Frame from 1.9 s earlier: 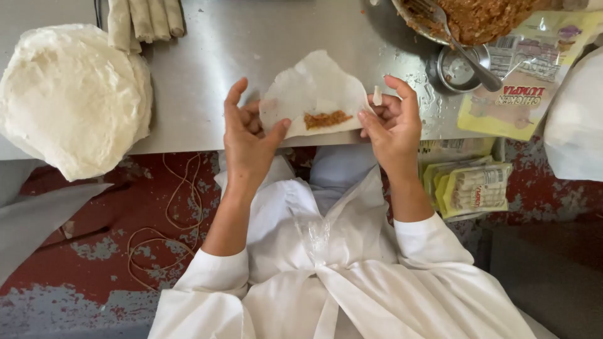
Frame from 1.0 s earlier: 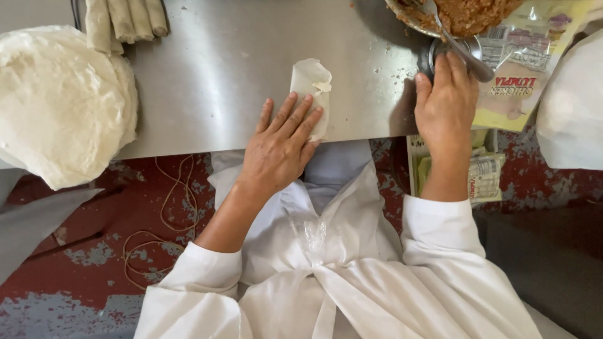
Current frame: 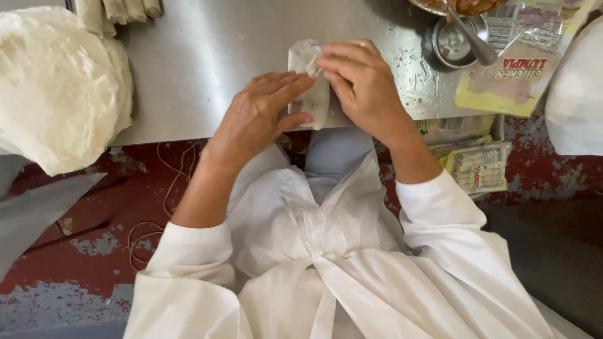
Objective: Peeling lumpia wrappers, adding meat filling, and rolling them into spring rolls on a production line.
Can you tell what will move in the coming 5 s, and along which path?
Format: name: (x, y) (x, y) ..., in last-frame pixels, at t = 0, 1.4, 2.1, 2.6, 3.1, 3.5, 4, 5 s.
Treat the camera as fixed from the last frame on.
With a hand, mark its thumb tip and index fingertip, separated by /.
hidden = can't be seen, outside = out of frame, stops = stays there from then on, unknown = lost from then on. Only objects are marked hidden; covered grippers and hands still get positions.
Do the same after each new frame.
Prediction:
filled lumpia roll: (309, 85) (309, 70) (309, 67) (313, 47) (285, 100) hidden hidden hidden
bunch of lumpia wrappers: (55, 89) (55, 89) (55, 89) (55, 89) (55, 89) (55, 89) (55, 89) outside
left hand: (311, 120)/(312, 81) (313, 92)/(305, 85) (294, 80)/(309, 59) (303, 68)/(305, 35) (276, 108)/(279, 90) outside (119, 31)/outside (39, 175)/(27, 154)
right hand: (327, 70)/(316, 58) (308, 96)/(310, 86) (313, 80)/(315, 67) (317, 61)/(321, 33) (299, 100)/(292, 82) (290, 101)/(288, 86) (287, 101)/(287, 89) (277, 111)/(281, 80)

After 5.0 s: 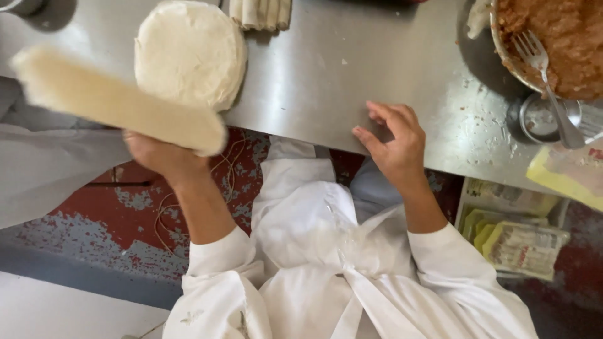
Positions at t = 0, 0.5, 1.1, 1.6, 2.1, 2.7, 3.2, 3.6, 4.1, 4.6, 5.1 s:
bunch of lumpia wrappers: (121, 99) (417, 93) (343, 114) (365, 136) (398, 150) (369, 114) (372, 68) stops
thin lumpia wrapper: hidden hidden hidden hidden hidden hidden hidden hidden (346, 115) (332, 109) (200, 57)
thin lumpia wrapper: hidden hidden hidden hidden hidden (552, 151) (373, 108) (367, 116) (417, 120) (493, 129) (415, 86)
left hand: (151, 121)/(148, 103) (338, 120)/(362, 98) (316, 150)/(311, 146) (363, 134)/(356, 124) (377, 127)/(380, 102) (318, 91)/(314, 83) (335, 113)/(331, 103) (351, 114)/(336, 113) (315, 87)/(326, 92) (267, 70)/(281, 75) (318, 115)/(318, 79)
right hand: (355, 127)/(369, 102) (365, 150)/(388, 113) (321, 185)/(334, 128) (368, 135)/(374, 132) (368, 160)/(387, 154) outside (395, 107)/(397, 94) (375, 126)/(382, 112) (458, 104)/(442, 94) (567, 123)/(545, 89) (450, 99)/(419, 88)

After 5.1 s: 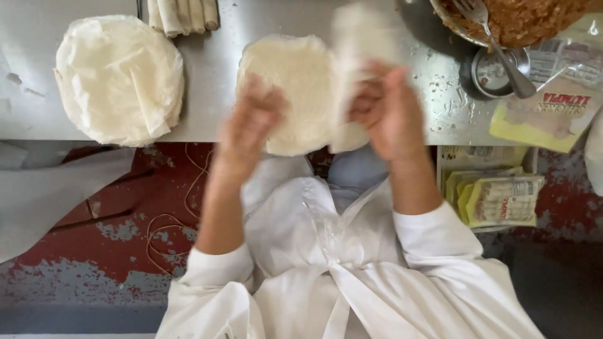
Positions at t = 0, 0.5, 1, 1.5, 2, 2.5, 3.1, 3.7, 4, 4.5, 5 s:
bunch of lumpia wrappers: (290, 92) (290, 92) (290, 92) (290, 92) (290, 92) (290, 92) (290, 92) (289, 106) (298, 134) (344, 116) (437, 110)
thin lumpia wrapper: (360, 66) (305, 108) (302, 114) (340, 120) (371, 105) (406, 110) (212, 78) (120, 81) stops
torn lumpia wrapper: hidden hidden hidden (284, 123) (268, 120) (256, 131) (168, 68) hidden hidden hidden hidden
thin lumpia wrapper: hidden hidden hidden hidden hidden hidden hidden hidden hidden (277, 126) (260, 116)
left hand: (265, 115)/(259, 76) (308, 139)/(288, 127) (277, 108)/(274, 97) (247, 97)/(269, 100) (196, 93)/(211, 102) (168, 102)/(201, 111) (139, 72)/(104, 2) (262, 149)/(263, 142) (278, 152)/(270, 150) (232, 114)/(248, 119) (158, 98)/(149, 93)
right hand: (397, 73)/(366, 66) (308, 115)/(310, 109) (326, 103)/(321, 98) (378, 84)/(370, 87) (430, 71)/(420, 73) (484, 59)/(463, 63) (320, 139)/(318, 124) (284, 170)/(281, 153) (318, 130)/(317, 133) (375, 113)/(374, 104) (505, 97)/(497, 68)

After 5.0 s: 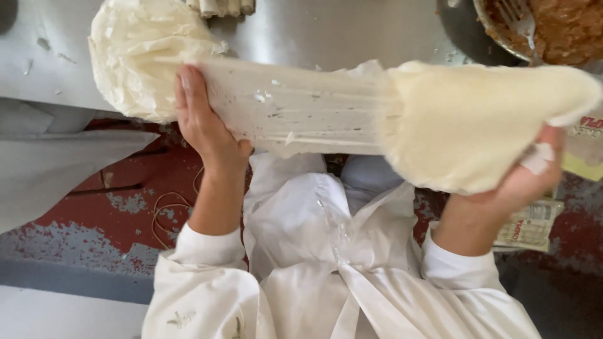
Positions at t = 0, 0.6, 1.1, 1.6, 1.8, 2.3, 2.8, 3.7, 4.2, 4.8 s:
bunch of lumpia wrappers: (466, 122) (344, 85) (527, 99) (363, 96) (368, 90) (356, 105) (354, 96) (359, 105) (430, 99) (368, 90)
thin lumpia wrapper: (287, 108) (231, 73) (180, 61) (180, 61) (180, 61) (180, 61) (180, 61) (180, 61) (180, 61) hidden
thin lumpia wrapper: hidden hidden hidden hidden hidden hidden hidden hidden (301, 95) (158, 65)
left hand: (188, 79)/(178, 73) (213, 58)/(197, 32) (159, 28)/outside (318, 129)/(311, 118) (357, 146)/(324, 92) (308, 107)/(319, 109) (333, 140)/(334, 140) (349, 107)/(346, 106) (251, 69)/(253, 60) (339, 139)/(330, 102)
right hand: (543, 117)/(538, 85) (376, 90)/(376, 66) (550, 102)/(562, 76) (350, 122)/(360, 101) (334, 131)/(338, 108) (361, 121)/(354, 121) (326, 147)/(348, 104) (357, 122)/(363, 112) (430, 175)/(474, 115) (370, 107)/(362, 84)

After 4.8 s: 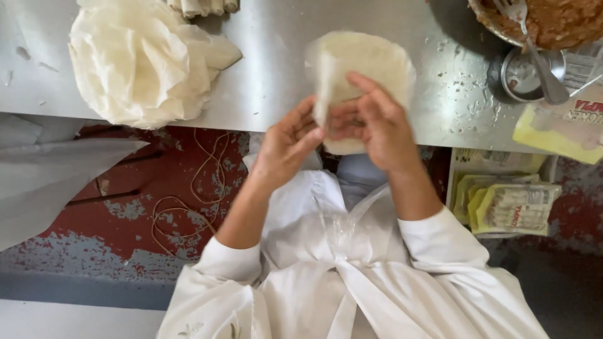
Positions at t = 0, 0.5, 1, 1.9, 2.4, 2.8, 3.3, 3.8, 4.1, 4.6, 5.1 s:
bunch of lumpia wrappers: (360, 80) (362, 88) (352, 103) (518, 88) (404, 69) stops
thin lumpia wrapper: hidden hidden hidden hidden hidden hidden hidden hidden hidden (288, 125) (164, 75)
thin lumpia wrapper: hidden hidden hidden (292, 87) (284, 84) (290, 83) (286, 97) (302, 96) (307, 99) (340, 121) (476, 103)
left hand: (332, 132)/(321, 95) (339, 140)/(321, 125) (341, 114)/(342, 110) (244, 95)/(248, 95) (236, 118)/(225, 103) (249, 151)/(265, 151) (267, 144)/(263, 136) (283, 139)/(260, 112) (300, 117)/(300, 113) (259, 104)/(273, 100) (86, 26)/outside
right hand: (362, 97)/(353, 74) (350, 120)/(352, 108) (351, 111)/(354, 101) (454, 89)/(483, 52) (299, 113)/(299, 94) (281, 129)/(275, 127) (269, 159)/(264, 136) (300, 133)/(298, 116) (300, 128)/(311, 97) (365, 83)/(356, 84) (570, 70)/(554, 39)

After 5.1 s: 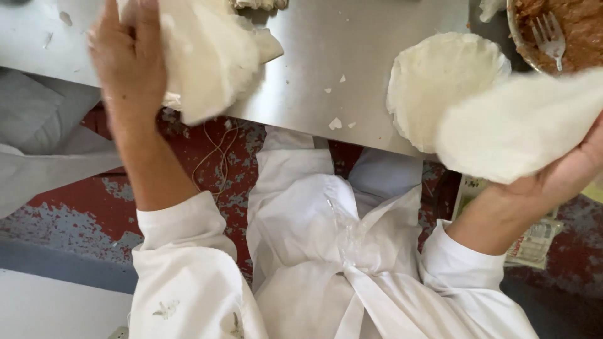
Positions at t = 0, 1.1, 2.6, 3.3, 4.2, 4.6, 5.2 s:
bunch of lumpia wrappers: (438, 80) (438, 80) (438, 80) (458, 79) (373, 103) (374, 106) (388, 113)
thin lumpia wrapper: (207, 57) (189, 39) (189, 39) hidden hidden hidden hidden
thin lumpia wrapper: (514, 127) (369, 105) (425, 119) (173, 16) (193, 34) stops
thin lumpia wrapper: hidden hidden (293, 110) (160, 12) hidden hidden hidden
left hand: outside (329, 126)/(327, 102) (230, 82)/(259, 77) (161, 11)/outside (345, 138)/(331, 102) (347, 118)/(339, 100) (370, 126)/(370, 124)
right hand: outside/(600, 77) (364, 119)/(369, 98) (507, 94)/(479, 78) (420, 115)/(418, 111) (360, 139)/(365, 128) (380, 122)/(392, 109) (362, 140)/(389, 108)

